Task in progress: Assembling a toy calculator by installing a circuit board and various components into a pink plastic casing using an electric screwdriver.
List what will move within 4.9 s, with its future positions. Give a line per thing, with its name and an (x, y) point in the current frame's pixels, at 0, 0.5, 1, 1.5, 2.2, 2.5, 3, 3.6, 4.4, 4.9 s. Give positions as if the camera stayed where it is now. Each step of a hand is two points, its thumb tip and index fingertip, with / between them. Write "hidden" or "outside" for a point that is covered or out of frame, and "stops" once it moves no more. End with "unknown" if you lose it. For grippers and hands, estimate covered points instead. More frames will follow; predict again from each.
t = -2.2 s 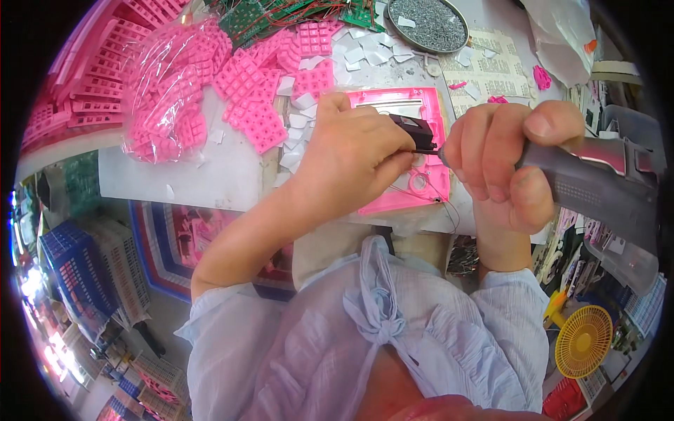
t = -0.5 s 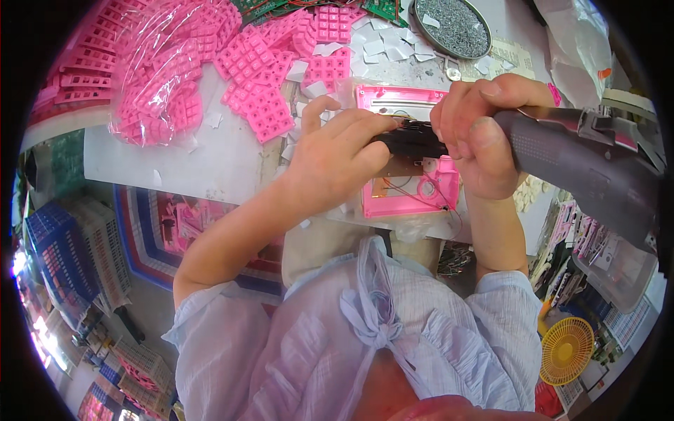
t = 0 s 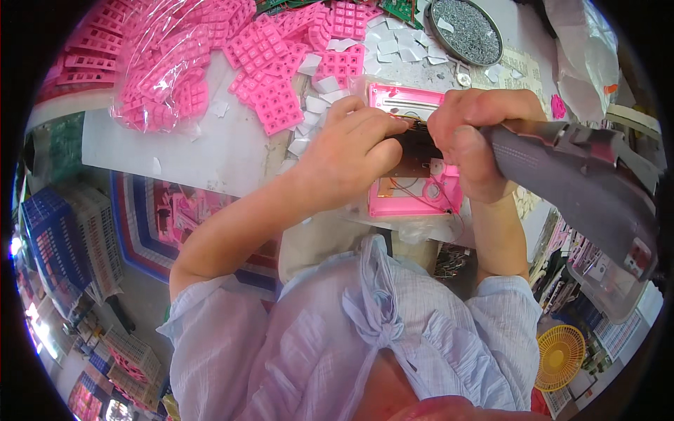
grey electric screwdriver: (558, 174) (636, 107) (636, 107) (636, 107) (630, 178) (626, 183) (577, 91) (609, 77) stops
pink casing with circuit board fitted: (415, 163) (419, 157) (419, 158) (420, 157) (431, 160) (435, 158) (424, 159) (345, 183) hidden hidden
black plastic mechanism: (417, 137) (424, 132) (424, 105) (419, 103) (434, 102) (434, 102) (428, 103) (298, 125) hidden hidden
plastic-wrapped yellow pad: (416, 226) (416, 226) (416, 226) (416, 226) (416, 226) (416, 226) (416, 226) (416, 226) (409, 146) (411, 134)
pink rose-shaped knob: (557, 106) (557, 106) (557, 106) (557, 106) (557, 106) (557, 106) (557, 106) (557, 106) (471, 153) (429, 160)
left hand: (388, 162)/(381, 156) (386, 143)/(381, 140) (389, 143)/(382, 140) (396, 132)/(385, 130) (423, 131)/(430, 123) (436, 138)/(432, 121) (417, 120)/(419, 89) (299, 152)/(292, 101) (379, 217)/(398, 188) (394, 222)/(423, 181)
right hand: (463, 130)/(480, 99) (434, 161)/(443, 93) (443, 90)/(457, 77) (494, 120)/(501, 89) (599, 149)/(599, 58) (572, 158)/(579, 83) (489, 62)/(496, 52) (565, 86)/(564, 88) (494, 149)/(496, 138) (440, 160)/(442, 151)

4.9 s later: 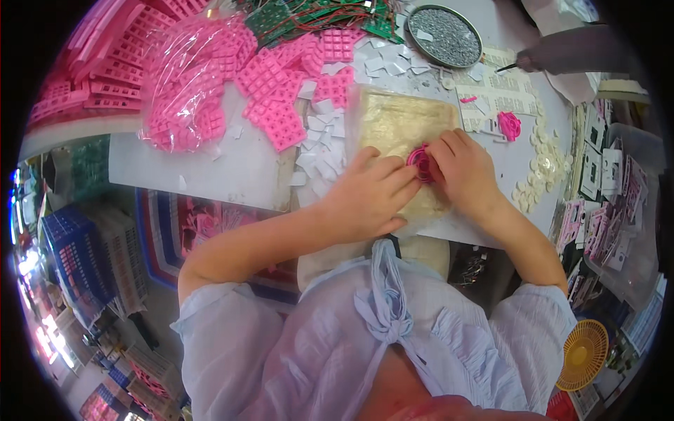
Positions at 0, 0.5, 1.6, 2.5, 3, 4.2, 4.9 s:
plastic-wrapped yellow pad: (405, 142) (466, 125) stops
pink casing panel: hidden hidden (423, 169) (421, 81) (391, 116) (400, 123) (381, 126)
Hello Kitty printed card: hidden hidden hidden (438, 164) (381, 147) (376, 151) (384, 144)
right hand: (434, 163)/(434, 154) (440, 161)/(435, 147) (514, 196)/(504, 163) (489, 179)/(492, 150) (433, 179)/(429, 127) (416, 205)/(423, 133) (435, 199)/(428, 147)

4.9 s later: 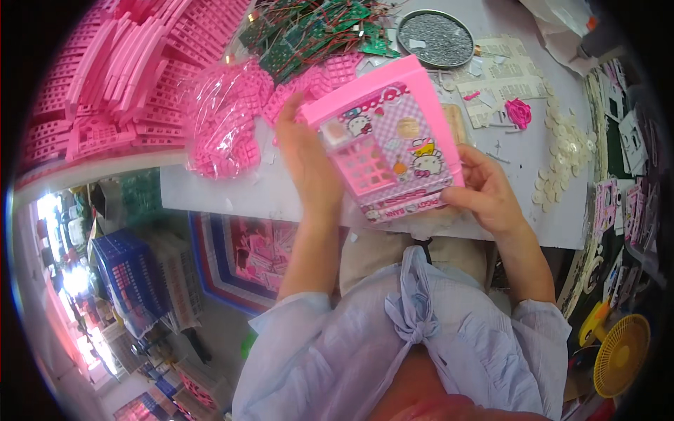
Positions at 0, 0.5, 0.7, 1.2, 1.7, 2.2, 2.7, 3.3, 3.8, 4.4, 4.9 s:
pink casing panel: (384, 137) (390, 125) (395, 128) (421, 145) (418, 156) (413, 156) (416, 150) (415, 156) stops
Hello Kitty printed card: (388, 153) (384, 136) (389, 141) hidden hidden hidden hidden hidden hidden hidden hidden
small white plastic disc: hidden hidden hidden hidden hidden hidden (449, 156) (438, 165) stops
left hand: (296, 121)/(306, 101) (332, 147)/(352, 156) (335, 138)/(357, 138) (365, 179)/(379, 158) (405, 210)/(418, 179) (411, 212)/(419, 182) (446, 175)/(445, 169) (419, 183)/(422, 165) (417, 189)/(420, 170) (440, 38)/(440, 39) (437, 166)/(440, 157)
right hand: (443, 197)/(433, 149) (438, 185)/(437, 147) (440, 186)/(439, 149) (469, 137)/(453, 116) (461, 172)/(458, 144) (552, 145)/(550, 141) (463, 161)/(458, 149) (447, 163)/(448, 155) (442, 163)/(444, 152) (549, 9)/outside (546, 115)/(505, 46)

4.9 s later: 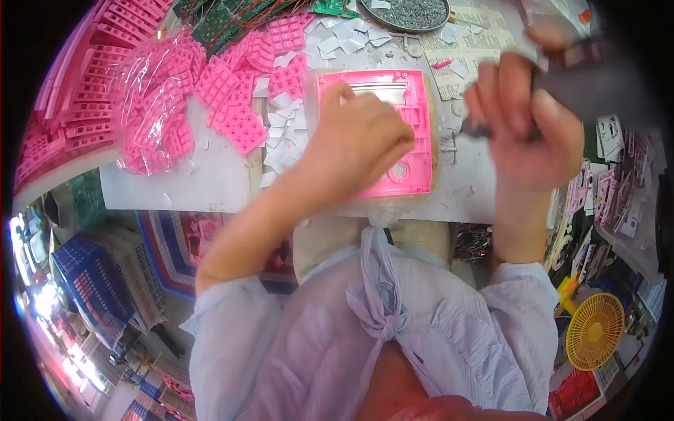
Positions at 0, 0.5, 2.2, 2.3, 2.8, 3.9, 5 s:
grey electric screwdriver: (590, 93) (581, 192) hidden hidden hidden hidden hidden
pink rubber keypad: hidden hidden (323, 120) (331, 128) (354, 134) hidden (348, 132)
left hand: (401, 143)/(406, 133) (403, 171)/(400, 160) (292, 110)/(311, 110) (304, 121)/(324, 121) (332, 165)/(330, 151) outside (240, 161)/(213, 121)
right hand: (566, 111)/(523, 15) (513, 190)/(501, 127) (376, 140)/(358, 111) (365, 151)/(341, 126) (358, 130)/(358, 109) (360, 204)/(341, 130) (333, 35)/(320, 31)

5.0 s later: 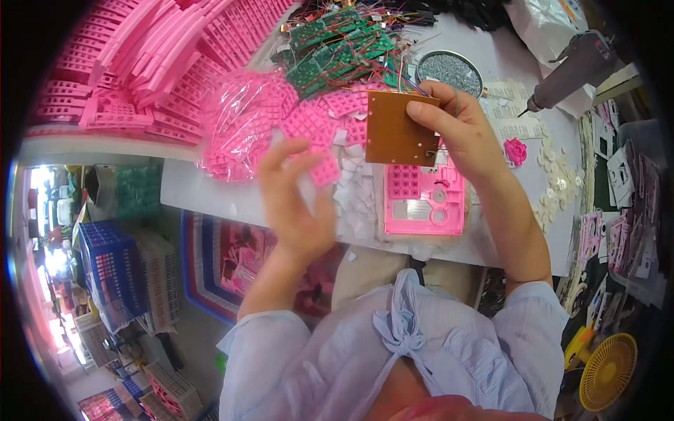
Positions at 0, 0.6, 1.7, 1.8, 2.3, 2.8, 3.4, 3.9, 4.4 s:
grey electric screwdriver: (574, 72) (574, 72) (574, 72) (574, 72) (574, 72) (574, 72) (574, 72) (574, 72) (558, 76)
brown circuit board with wires: (402, 128) (341, 128) (411, 224) (422, 235) (425, 189) (414, 180) (410, 175) (411, 180) (411, 180)
left hand: (336, 179)/(330, 145) (317, 145)/(330, 127) (396, 227)/(406, 211) (405, 238)/(415, 226) (380, 210)/(407, 212) (380, 261)/(381, 221) (410, 233)/(407, 194) (429, 167)/(427, 154) (457, 69)/(451, 69)
right hand: (409, 109)/(399, 103) (426, 151)/(411, 138) (501, 264)/(500, 259) (517, 258)/(518, 235) (430, 183)/(417, 160) (417, 177)/(411, 158) (420, 213)/(416, 184) (597, 100)/(588, 84) (527, 76)/(520, 50)

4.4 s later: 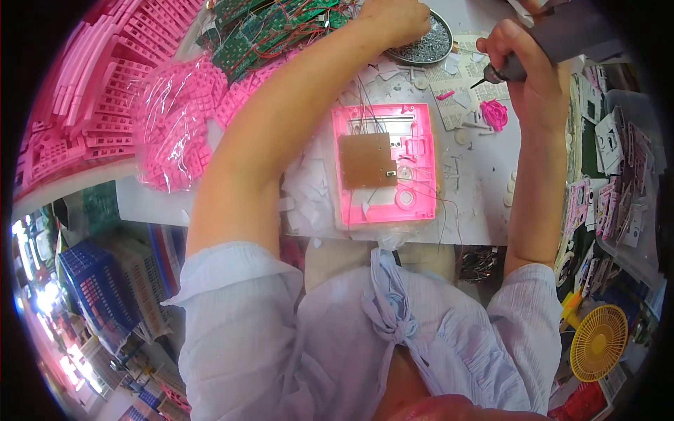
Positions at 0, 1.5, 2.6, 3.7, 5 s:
grey electric screwdriver: (563, 37) (546, 106) (504, 135) (480, 156) (460, 80)
left hand: (417, 22)/(410, 22) (410, 27)/(404, 25) (371, 180)/(368, 177) (409, 35)/(410, 33) (331, 188)/(323, 177)
right hand: (515, 31)/outside (469, 106)/(456, 52) (412, 152)/(386, 87) (371, 186)/(374, 149) (346, 120)/(337, 100)

